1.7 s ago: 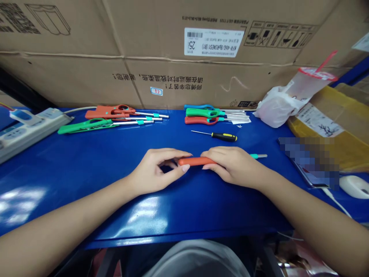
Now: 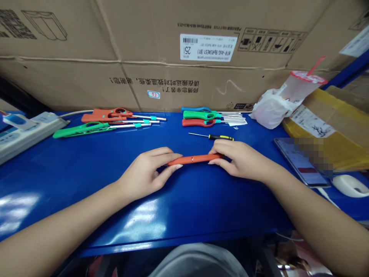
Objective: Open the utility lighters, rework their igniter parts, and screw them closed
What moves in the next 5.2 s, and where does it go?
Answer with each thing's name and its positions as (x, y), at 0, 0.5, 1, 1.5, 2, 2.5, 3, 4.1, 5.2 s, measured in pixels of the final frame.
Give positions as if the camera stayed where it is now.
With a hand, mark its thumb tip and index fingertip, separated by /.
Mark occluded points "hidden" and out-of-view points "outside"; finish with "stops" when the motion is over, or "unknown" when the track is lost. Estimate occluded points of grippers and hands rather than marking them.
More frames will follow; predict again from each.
orange utility lighter: (203, 158) (200, 160) (200, 159) (197, 164) (194, 166) (194, 171) (196, 167) (199, 167) (206, 168)
left hand: (180, 166)/(185, 159) (182, 160)/(181, 158) (182, 149)/(185, 155) (192, 162)/(191, 167) (194, 170)/(196, 171) (195, 182)/(193, 174) (188, 177)/(193, 167) (188, 174)/(195, 167) (183, 173)/(187, 160)
right hand: (210, 161)/(211, 159) (209, 163)/(211, 162) (204, 164)/(193, 154) (198, 169)/(195, 162) (195, 170)/(191, 165) (193, 175)/(189, 165) (195, 172)/(194, 166) (197, 173)/(196, 164) (223, 137)/(224, 134)

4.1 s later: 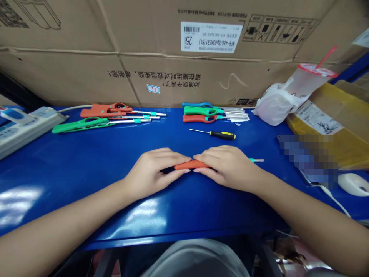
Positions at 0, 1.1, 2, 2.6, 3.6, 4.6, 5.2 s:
orange utility lighter: (199, 164) (206, 164) (208, 164) (209, 164) (217, 175) stops
black and yellow screwdriver: (219, 135) (221, 129) (263, 105) (265, 103) (218, 119) (219, 128) (212, 132)
small metal screw: hidden hidden hidden hidden (176, 161) (184, 160) (181, 144)
left hand: (187, 171)/(196, 164) (182, 170)/(188, 157) (179, 169)/(185, 158) (181, 171)/(186, 160) (191, 174)/(190, 152) (184, 155)/(186, 155) (173, 146)/(176, 140)
right hand: (197, 170)/(196, 160) (224, 133)/(225, 130) (259, 104)/(260, 100) (258, 102)/(262, 100) (238, 100)/(229, 106) (236, 112)/(231, 118) (215, 124)/(228, 122)

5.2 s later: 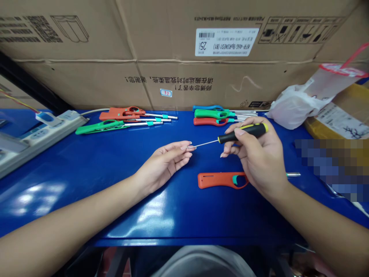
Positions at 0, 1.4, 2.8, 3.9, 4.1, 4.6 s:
black and yellow screwdriver: (232, 136) (230, 137) (230, 138) (259, 125) (250, 139) (238, 149)
small metal screw: (194, 147) (192, 143) (192, 143) (203, 157) (210, 179) (209, 186)
left hand: (186, 148)/(190, 143) (184, 147)/(186, 139) (184, 146)/(186, 139) (201, 181)/(206, 163) (206, 194)/(212, 177) (210, 199)/(211, 180)
right hand: (233, 128)/(245, 126) (232, 130)/(244, 128) (231, 133)/(247, 129) (264, 111)/(276, 97) (249, 127)/(260, 98) (225, 156)/(233, 112)

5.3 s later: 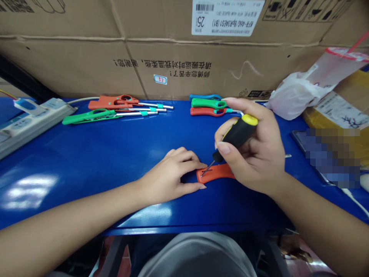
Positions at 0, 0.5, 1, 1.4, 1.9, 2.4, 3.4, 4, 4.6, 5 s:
black and yellow screwdriver: (232, 139) (233, 140) (231, 141) (230, 145) (228, 152) (222, 144) (224, 149) (225, 156) (218, 145) (220, 157)
right hand: (216, 148)/(224, 103) (217, 151)/(226, 104) (216, 151)/(222, 109) (209, 163)/(226, 115) (211, 173)/(211, 127) (220, 159)/(212, 114) (221, 164)/(215, 118) (211, 170)/(215, 141) (222, 157)/(211, 122) (218, 165)/(203, 136)

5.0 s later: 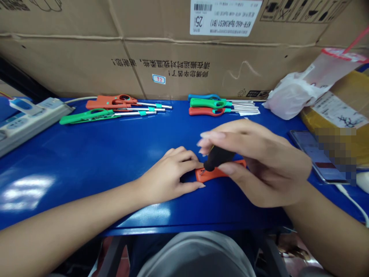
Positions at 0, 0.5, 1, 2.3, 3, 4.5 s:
orange utility lighter: (223, 170) (230, 168) (225, 171) (229, 167) (228, 165) (229, 160)
right hand: (216, 164)/(201, 135) (212, 170)/(203, 145) (221, 162)/(203, 136) (210, 171)/(207, 151) (208, 170)/(212, 144) (215, 169)/(203, 141)

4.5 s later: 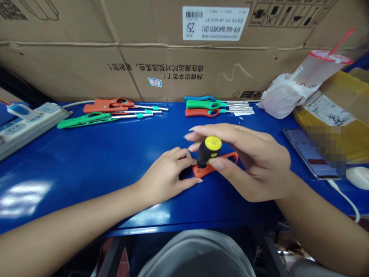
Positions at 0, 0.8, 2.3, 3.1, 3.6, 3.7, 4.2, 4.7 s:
orange utility lighter: (224, 159) (218, 171) (196, 134) (187, 137) (186, 142) (187, 143) (185, 143) (182, 133)
black and yellow screwdriver: (208, 151) (204, 151) (200, 132) stops
left hand: (200, 178)/(199, 168) (201, 180)/(198, 170) (170, 138)/(176, 136) (177, 142)/(175, 138) (182, 146)/(180, 145) (181, 148)/(181, 146) (181, 146)/(180, 145) (175, 137)/(173, 136)
right hand: (206, 167)/(192, 141) (206, 159)/(192, 141) (227, 136)/(225, 131) (210, 138)/(203, 138) (209, 143)/(202, 145) (208, 144)/(202, 148) (206, 143)/(202, 150) (222, 135)/(215, 115)

